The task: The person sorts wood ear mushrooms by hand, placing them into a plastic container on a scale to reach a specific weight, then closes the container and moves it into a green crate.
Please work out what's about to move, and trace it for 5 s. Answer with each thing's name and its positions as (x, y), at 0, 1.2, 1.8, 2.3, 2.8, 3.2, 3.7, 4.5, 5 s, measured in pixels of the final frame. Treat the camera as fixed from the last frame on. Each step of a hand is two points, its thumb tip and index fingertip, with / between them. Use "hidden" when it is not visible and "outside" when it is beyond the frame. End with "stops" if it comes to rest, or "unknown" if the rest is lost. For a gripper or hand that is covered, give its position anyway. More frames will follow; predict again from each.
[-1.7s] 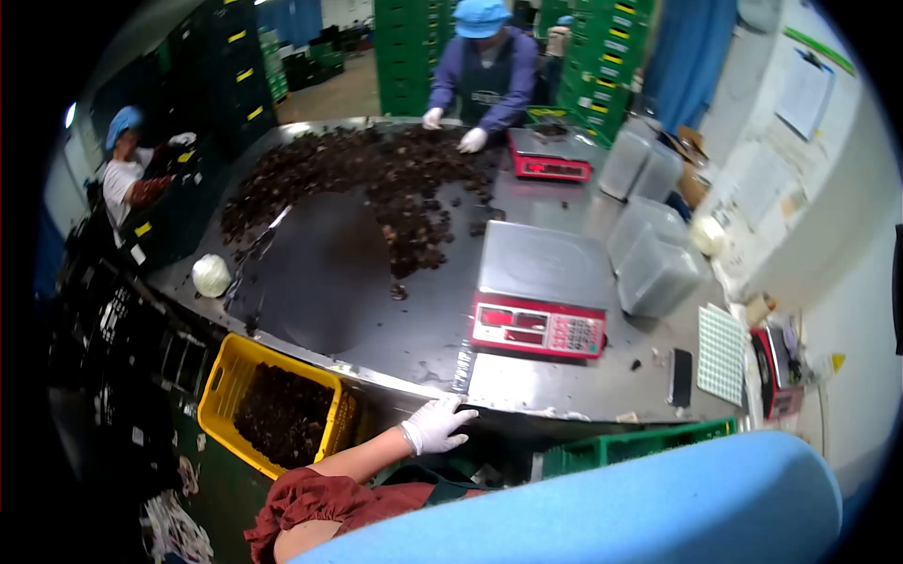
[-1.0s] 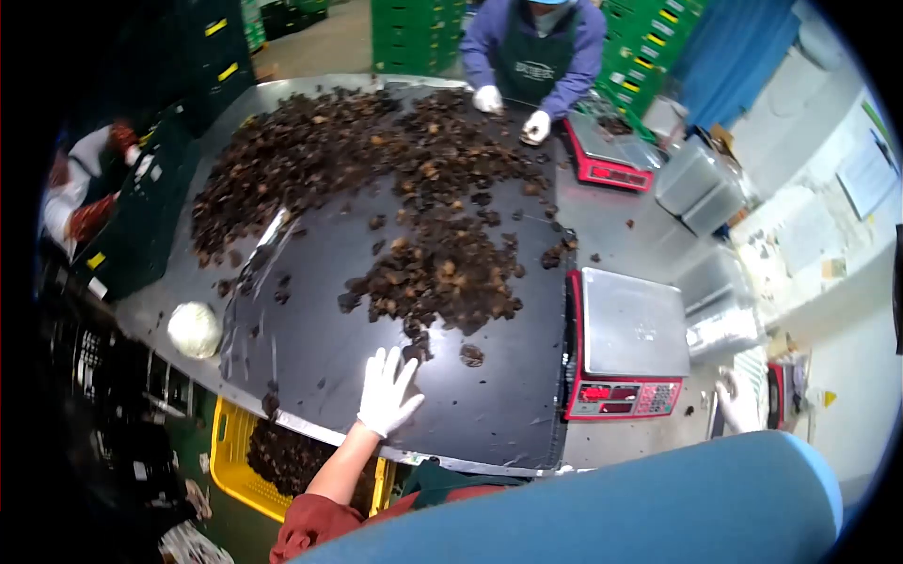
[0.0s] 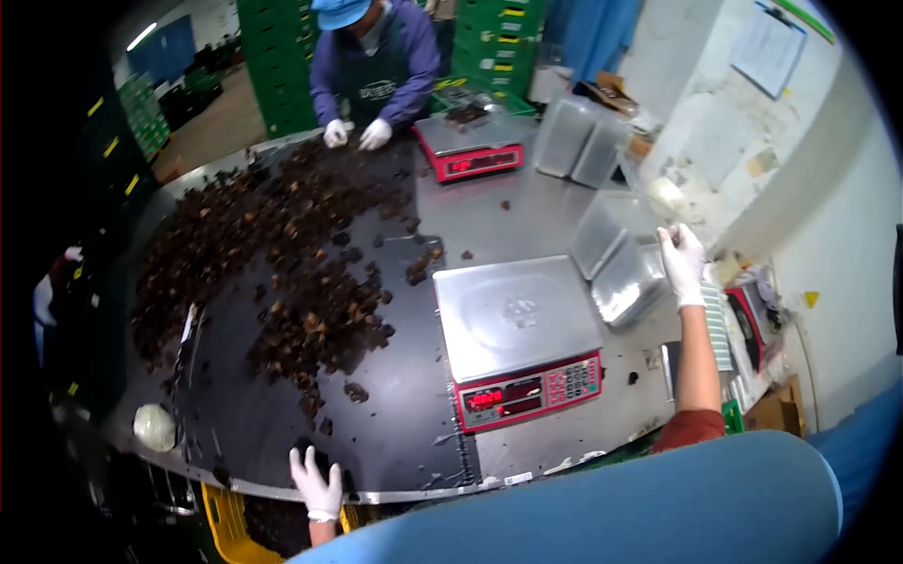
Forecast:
clear plastic clamshell container: (624, 254) (530, 328) stops
left hand: (334, 471)/(308, 450) (301, 349)/(285, 327) (311, 406)/(295, 381) (295, 451)/(274, 433) (326, 441)/(318, 427) (321, 418)/(313, 411) (273, 454)/(276, 452) (274, 437)/(264, 424) (260, 414)/(243, 393)
right hand: (660, 231)/(667, 241) (336, 315)/(353, 289) (356, 386)/(355, 354) (396, 464)/(382, 440) (386, 459)/(379, 454) (387, 417)/(385, 407) (350, 448)/(349, 432) (337, 461)/(321, 437) (318, 462)/(314, 449)

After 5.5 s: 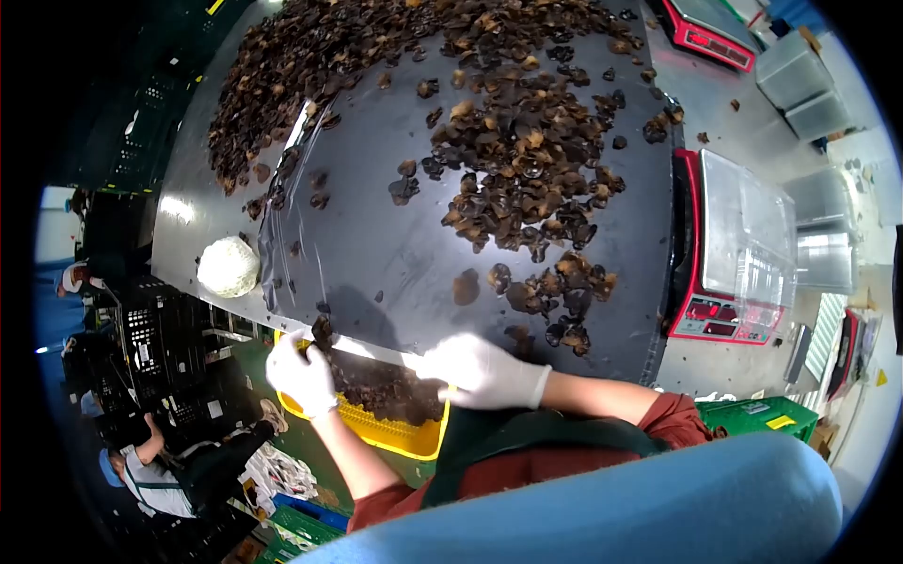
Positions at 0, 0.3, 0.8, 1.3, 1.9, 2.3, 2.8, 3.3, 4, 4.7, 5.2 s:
handful of wood ear mushrooms: (564, 289) (564, 289) (584, 314) (588, 294) (702, 307) (774, 291) stops
handful of wood ear mushrooms: hidden hidden hidden hidden hidden hidden hidden (589, 268) (596, 271) (594, 288) (625, 336)
left hand: (306, 347)/(297, 334) (356, 327)/(338, 308) (533, 360)/(527, 297) (528, 321)/(533, 268) (490, 291)/(493, 275) (493, 292)/(503, 269) (518, 285)/(524, 265) (380, 285)/(388, 267) (505, 287)/(503, 278) (502, 317)/(498, 298) (596, 340)/(601, 315)
right hand: (444, 395)/(423, 372) (504, 304)/(501, 300) (556, 322)/(560, 264) (570, 317)/(570, 301) (687, 295)/(674, 280) (775, 286)/(778, 274) (563, 303)/(556, 279) (498, 362)/(493, 331) (591, 268)/(593, 259) (591, 286)/(584, 271) (627, 314)/(604, 309)

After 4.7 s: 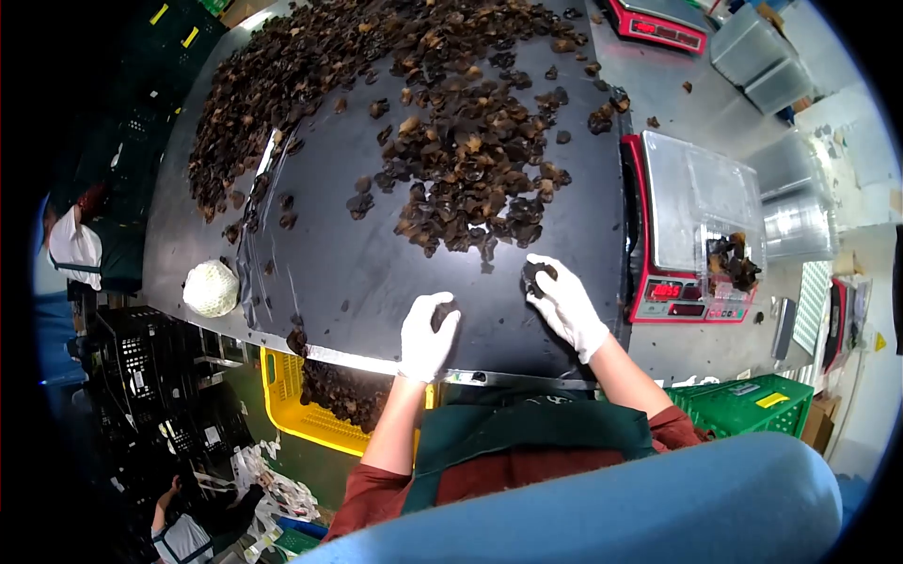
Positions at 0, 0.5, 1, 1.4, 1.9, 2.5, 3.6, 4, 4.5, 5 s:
handful of wood ear mushrooms: (538, 278) (560, 318) (748, 268) hidden hidden hidden hidden hidden hidden hidden
left hand: (454, 315)/(448, 297) (539, 326)/(537, 299) (538, 255)/(539, 228) (429, 332)/(425, 317) (429, 299)/(413, 269) (457, 285)/(450, 249) (427, 296)/(413, 266) (448, 312)/(438, 280) stops
right hand: (538, 277)/(530, 264) (569, 298)/(545, 295) (765, 264)/(774, 244) (598, 295)/(597, 277) (479, 262)/(482, 219) (728, 221)/(730, 219) (499, 311)/(493, 279) (708, 230)/(708, 229) (747, 231)/(747, 243) (744, 235)/(747, 238)

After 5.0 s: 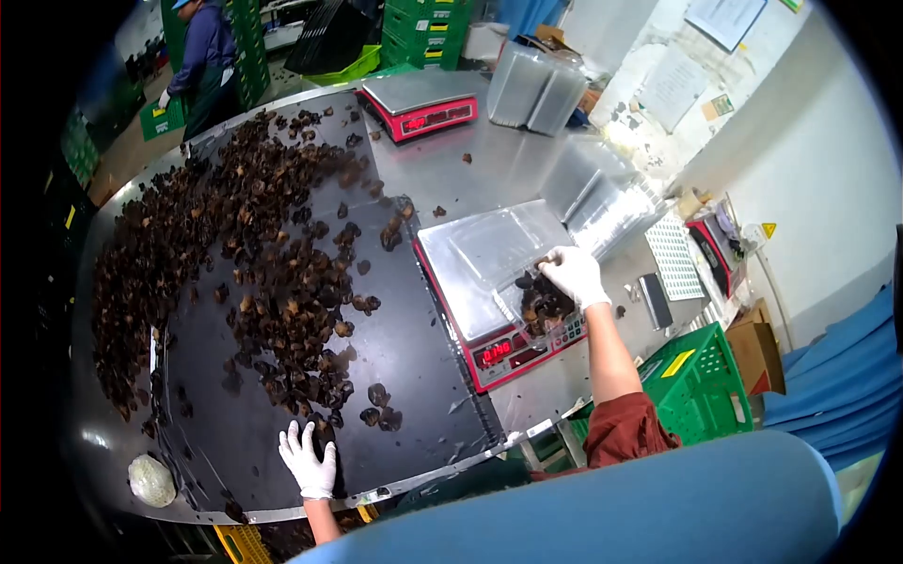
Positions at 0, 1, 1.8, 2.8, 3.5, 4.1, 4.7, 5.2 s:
wood ear mushroom piece: (543, 264) (412, 414) hidden hidden hidden hidden hidden hidden
handful of wood ear mushrooms: hidden hidden hidden hidden (377, 417) (393, 383) (446, 372) (540, 288)
handful of wood ear mushrooms: hidden hidden hidden hidden hidden (278, 410) (263, 412) (340, 405)
left hand: (329, 450)/(309, 428) (403, 416)/(405, 399) (303, 515)/(283, 498) (267, 432)/(248, 417) (340, 467)/(324, 448) (288, 413)/(263, 393) (263, 404)/(258, 395) (315, 393)/(329, 382)
right hand: (541, 265)/(550, 264) (425, 418)/(412, 411) (370, 402)/(364, 393) (364, 387)/(351, 383) (375, 423)/(359, 412) (395, 359)/(385, 365) (440, 349)/(425, 349) (538, 290)/(544, 263)

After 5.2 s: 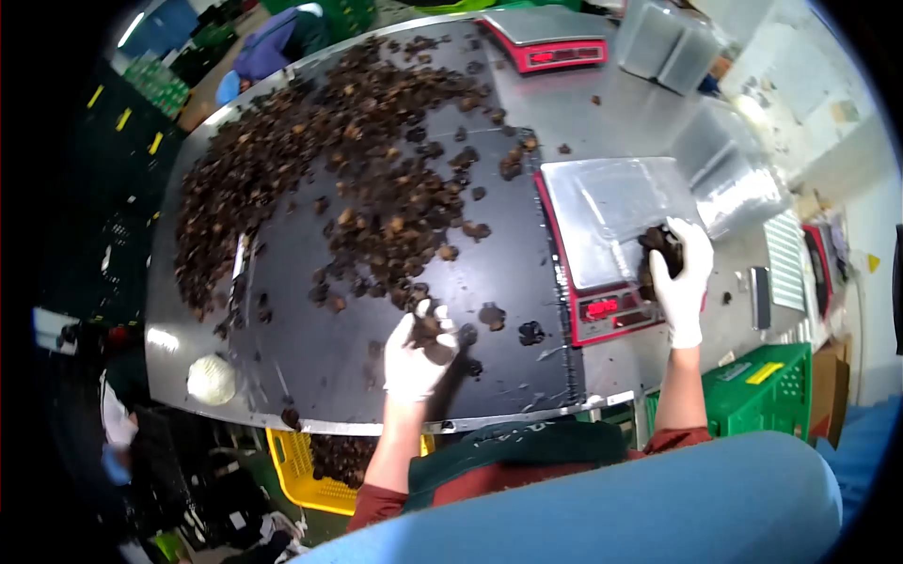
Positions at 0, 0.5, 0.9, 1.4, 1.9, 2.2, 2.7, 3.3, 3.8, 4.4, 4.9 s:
handful of wood ear mushrooms: (427, 331) (505, 355) (656, 293) hidden hidden hidden hidden hidden hidden hidden hidden
handful of wood ear mushrooms: hidden hidden hidden hidden hidden hidden (369, 356) (353, 350) (374, 305) (355, 339) (392, 342)
left hand: (404, 315)/(421, 306) (510, 372)/(511, 342) (436, 362)/(428, 339) (426, 358)/(428, 348) (475, 339)/(475, 323) (426, 353)/(429, 346) (375, 352)/(359, 340) (336, 330)/(345, 334) (385, 307)/(372, 288) (366, 335)/(357, 327) (406, 335)/(403, 328)
right hand: (661, 254)/(673, 226) (511, 327)/(482, 331) (671, 271)/(654, 265) (558, 332)/(553, 318) (494, 316)/(481, 309) (505, 310)/(496, 299) (447, 363)/(444, 353) (431, 284)/(430, 282) (423, 297)/(433, 289) (412, 306)/(415, 292) (435, 337)/(432, 325)

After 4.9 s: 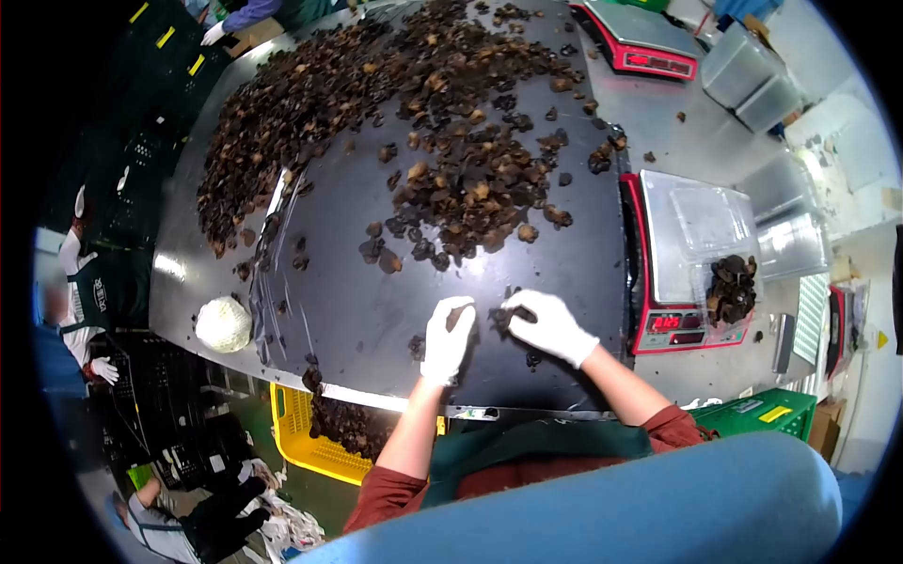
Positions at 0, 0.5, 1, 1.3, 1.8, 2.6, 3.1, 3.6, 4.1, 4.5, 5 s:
clear plastic clamshell container: (717, 259) (717, 259) (717, 259) (717, 259) (717, 259) (717, 259) (715, 254) (709, 246) stops
handful of wood ear mushrooms: (456, 319) (532, 360) (522, 337) (523, 331) (608, 321) (753, 296) hidden hidden hidden hidden hidden
left hand: (473, 314)/(470, 305) (538, 352)/(533, 337) (524, 343)/(518, 314) (514, 330)/(493, 305) (464, 370)/(461, 351) (517, 349)/(505, 317) (727, 336)/(740, 268) (720, 313)/(734, 246) (728, 317)/(734, 238) (729, 303)/(731, 261) (730, 310)/(736, 255)
right hand: (510, 322)/(506, 309) (541, 335)/(525, 331) (523, 336)/(512, 316) (510, 336)/(508, 322) (508, 329)/(504, 324) (748, 292)/(755, 275) (745, 291)/(744, 268) (750, 286)/(762, 245) (751, 314)/(763, 292) (751, 318)/(761, 306) (774, 294)/(775, 287)

